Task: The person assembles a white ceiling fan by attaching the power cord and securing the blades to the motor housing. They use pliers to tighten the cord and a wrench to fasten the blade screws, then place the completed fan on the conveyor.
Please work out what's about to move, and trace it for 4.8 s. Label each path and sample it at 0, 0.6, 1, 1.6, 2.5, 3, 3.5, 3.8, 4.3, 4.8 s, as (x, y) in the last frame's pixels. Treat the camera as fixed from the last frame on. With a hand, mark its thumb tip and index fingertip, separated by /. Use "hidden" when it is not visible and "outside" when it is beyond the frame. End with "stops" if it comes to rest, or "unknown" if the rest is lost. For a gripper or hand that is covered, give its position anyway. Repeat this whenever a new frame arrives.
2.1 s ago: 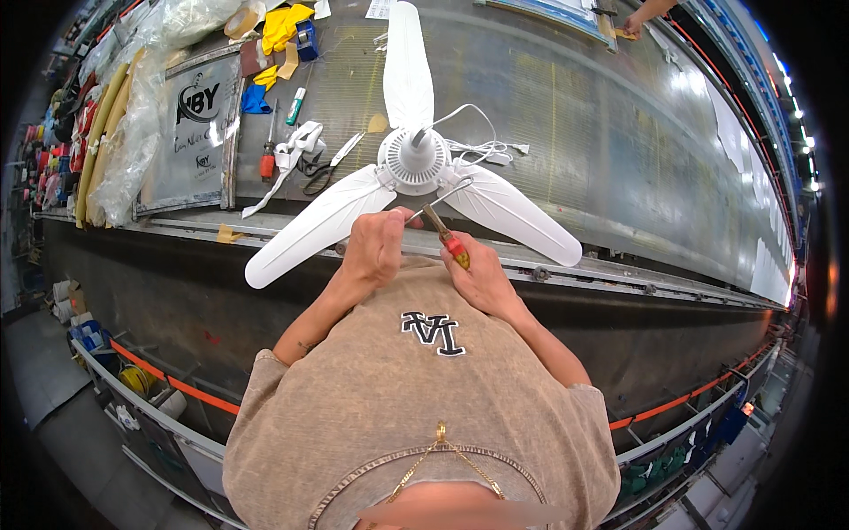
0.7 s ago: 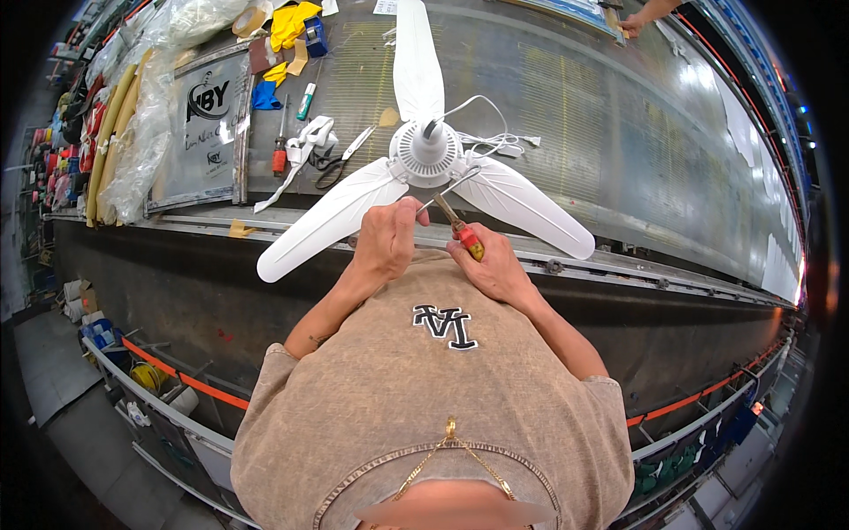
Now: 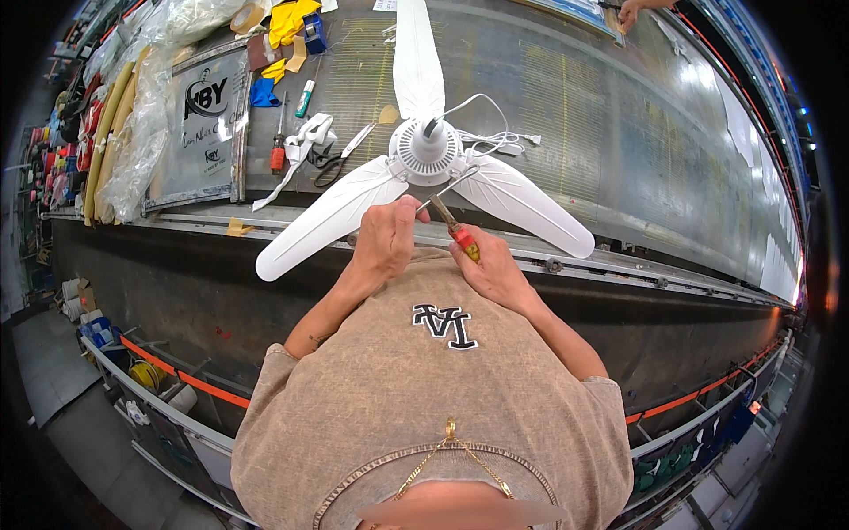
red and yellow handled pliers: (456, 231) (457, 230) (456, 230) (460, 230) (462, 235) (467, 244) (463, 245) (456, 234) (452, 235) (445, 252)
metal hook rod with looped end: (443, 191) (443, 191) (443, 191) (446, 193) (453, 198) (457, 205) (453, 205) (439, 199) (431, 203) (403, 206)
left hand: (408, 196)/(421, 219) (409, 196)/(423, 218) (409, 197)/(422, 218) (413, 201)/(419, 224) (425, 202)/(418, 229) (426, 212)/(418, 234) (421, 211)/(414, 232) (416, 203)/(411, 228) (420, 218)/(418, 229) (397, 223)/(401, 221)
right hand: (455, 247)/(456, 234) (455, 247)/(457, 233) (456, 247)/(457, 233) (454, 245)/(461, 237) (465, 260)/(470, 255) (467, 274)/(474, 266) (462, 276)/(464, 266) (457, 261)/(461, 247) (454, 260)/(456, 248) (449, 271)/(449, 262)

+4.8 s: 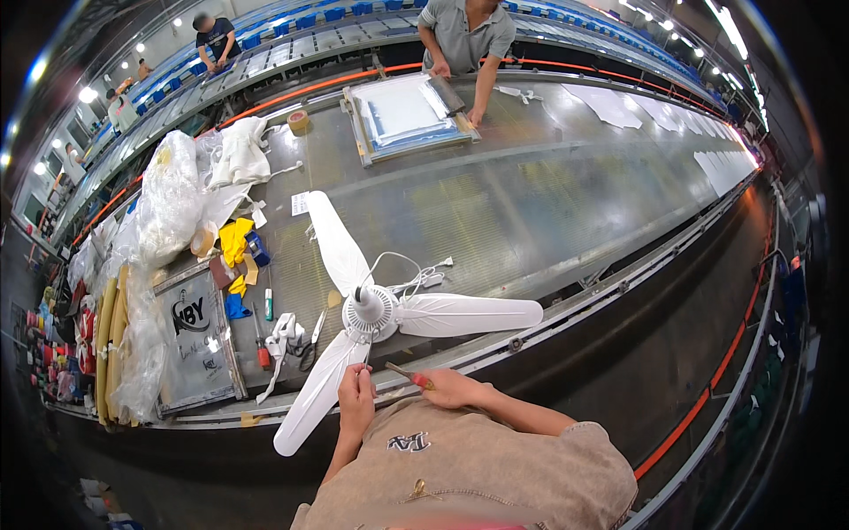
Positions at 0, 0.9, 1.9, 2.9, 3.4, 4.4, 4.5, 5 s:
white three-blade ceiling fan: (370, 313) (370, 313) (370, 313) (370, 312) (369, 314) (381, 305) (402, 317) (599, 521)
red and yellow handled pliers: (415, 379) (438, 397) (464, 426) (366, 404) (350, 434) (295, 449) (302, 451) (347, 483)
metal hook rod with looped end: (366, 358) (322, 391) (335, 369) (324, 408) (312, 446) (259, 439) (265, 438) (311, 469)
left hand: (366, 372)/(370, 370) (304, 375)/(307, 365) (346, 391)/(352, 379) (346, 392)/(358, 389) (328, 427)/(337, 422) (300, 444)/(296, 433) (310, 450)/(306, 436) (359, 495)/(362, 476)
right hand: (424, 391)/(423, 385) (431, 413)/(424, 403) (453, 432)/(451, 425) (382, 329)/(386, 296) (356, 324)/(356, 285) (381, 305)/(393, 276) (404, 318)/(423, 285) (623, 520)/(674, 501)

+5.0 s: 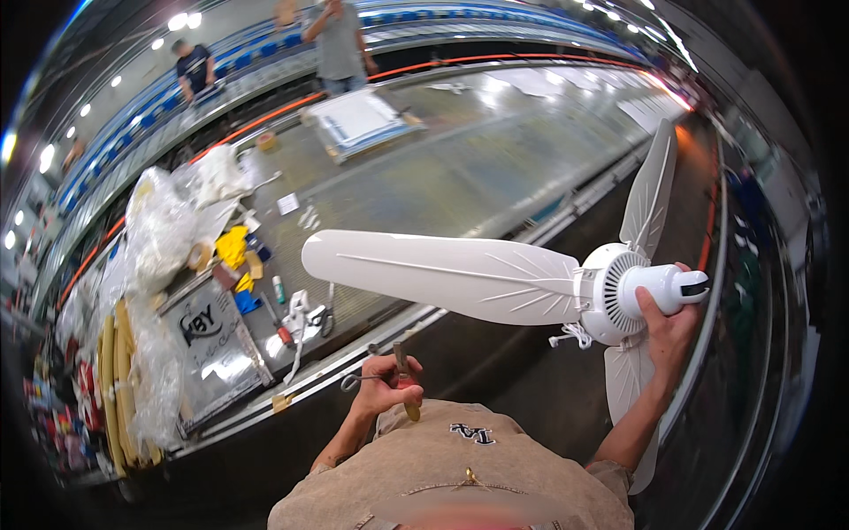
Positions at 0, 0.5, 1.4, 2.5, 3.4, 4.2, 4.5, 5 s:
white three-blade ceiling fan: (624, 294) (720, 474) hidden (714, 438) (699, 439) (708, 438) stops
red and yellow handled pliers: (406, 382) (487, 419) (600, 391) (667, 373) (677, 391) (665, 395) (650, 393) (623, 394)
metal hook rod with looped end: (369, 379) (464, 394) (601, 356) (671, 353) (670, 378) (668, 391) (653, 373) (622, 352)
left hand: (421, 388)/(418, 370) (495, 411)/(494, 399) (611, 383)/(608, 382) (673, 366)/(668, 362) (683, 391)/(678, 385) (673, 404)/(670, 395) (660, 391)/(656, 374) (619, 372)/(621, 367)
right hand: (643, 293)/(673, 266) (720, 467)/(742, 463) unknown

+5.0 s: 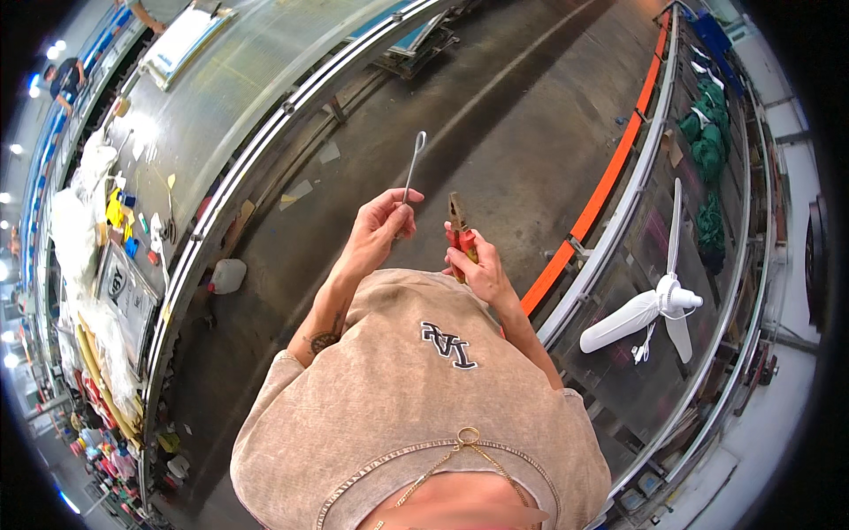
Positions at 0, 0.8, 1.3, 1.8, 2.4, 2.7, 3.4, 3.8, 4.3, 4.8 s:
red and yellow handled pliers: (460, 235) (367, 266) (361, 290) (373, 291) (366, 282) (360, 280) (368, 283) stops
metal hook rod with looped end: (411, 175) (311, 232) (318, 259) (346, 262) (340, 252) (333, 250) (339, 256) stops
left hand: (408, 206)/(420, 197) (307, 264)/(320, 244) (305, 292)/(320, 278) (321, 296)/(337, 285) (320, 287)/(332, 271) (315, 285)/(327, 270) (319, 291)/(331, 276) stops
right hand: (451, 249)/(446, 231) (362, 281)/(358, 272) (355, 307)/(352, 293) (367, 309)/(369, 292) (363, 302)/(365, 283) (359, 300)/(360, 280) (366, 304)/(369, 285) stops

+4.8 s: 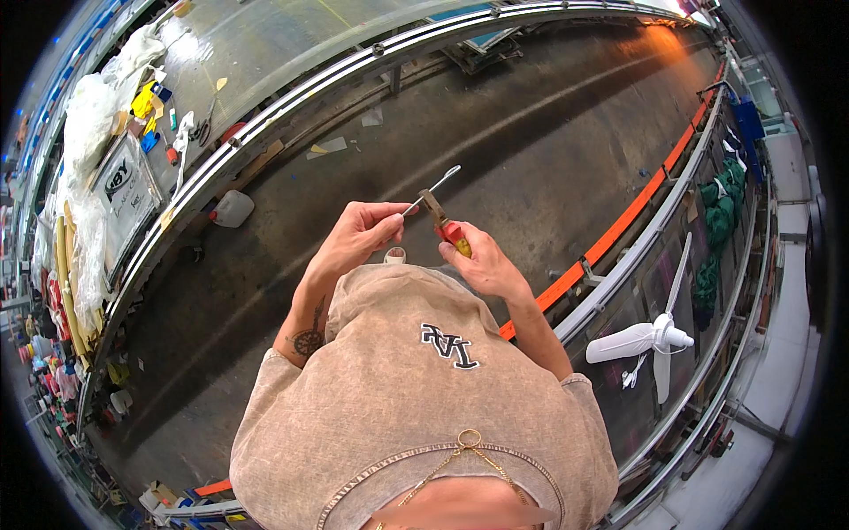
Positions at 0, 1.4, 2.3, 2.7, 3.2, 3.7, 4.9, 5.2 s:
red and yellow handled pliers: (447, 228) (446, 232) (427, 236) (427, 242) (431, 245) (433, 253) (439, 259) (444, 254)
metal hook rod with looped end: (428, 191) (428, 195) (415, 202) (418, 207) (422, 212) (426, 218) (436, 222) (443, 216)
right hand: (443, 246)/(445, 230) (442, 249)/(444, 235) (417, 245)/(429, 245) (421, 253)/(430, 251) (426, 263)/(429, 260) (432, 274)/(435, 269) (435, 283)/(431, 269) (438, 279)/(432, 261)

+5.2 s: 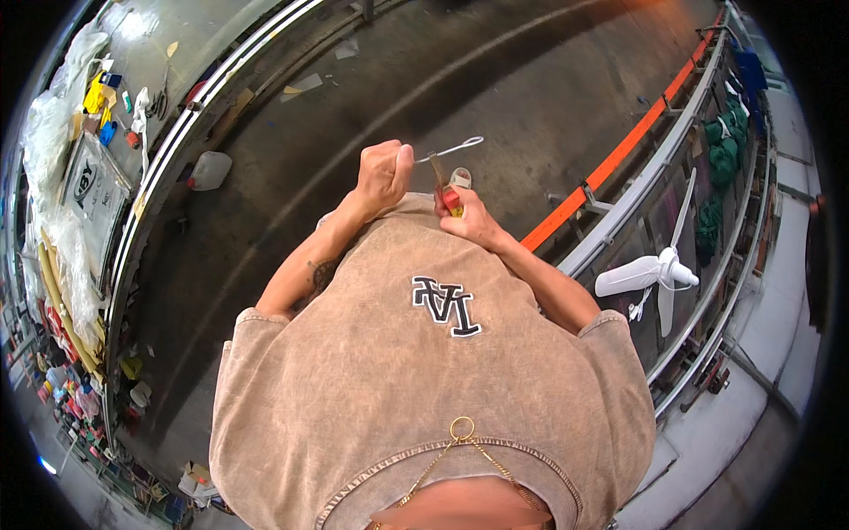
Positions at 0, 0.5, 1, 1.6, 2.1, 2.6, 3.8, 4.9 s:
red and yellow handled pliers: (447, 193) (455, 180) (470, 184) (485, 206) (476, 229) (485, 225) (336, 173) (317, 185)
metal hook rod with looped end: (444, 152) (452, 141) (408, 117) (396, 118) (334, 189) (326, 203) (325, 146) (296, 157)
left hand: (407, 147)/(398, 171) (419, 136)/(411, 158) (391, 124)/(397, 142) (382, 135)/(395, 134) (335, 185)/(335, 191) (331, 209)/(329, 210) (308, 161)/(334, 156) (284, 176)/(313, 163)
right hand: (443, 222)/(434, 202) (450, 214)/(453, 205) (466, 201)/(455, 181) (480, 206)/(474, 200) (480, 217)/(475, 219) (491, 215)/(486, 215) (308, 209)/(236, 217) (295, 221)/(217, 270)

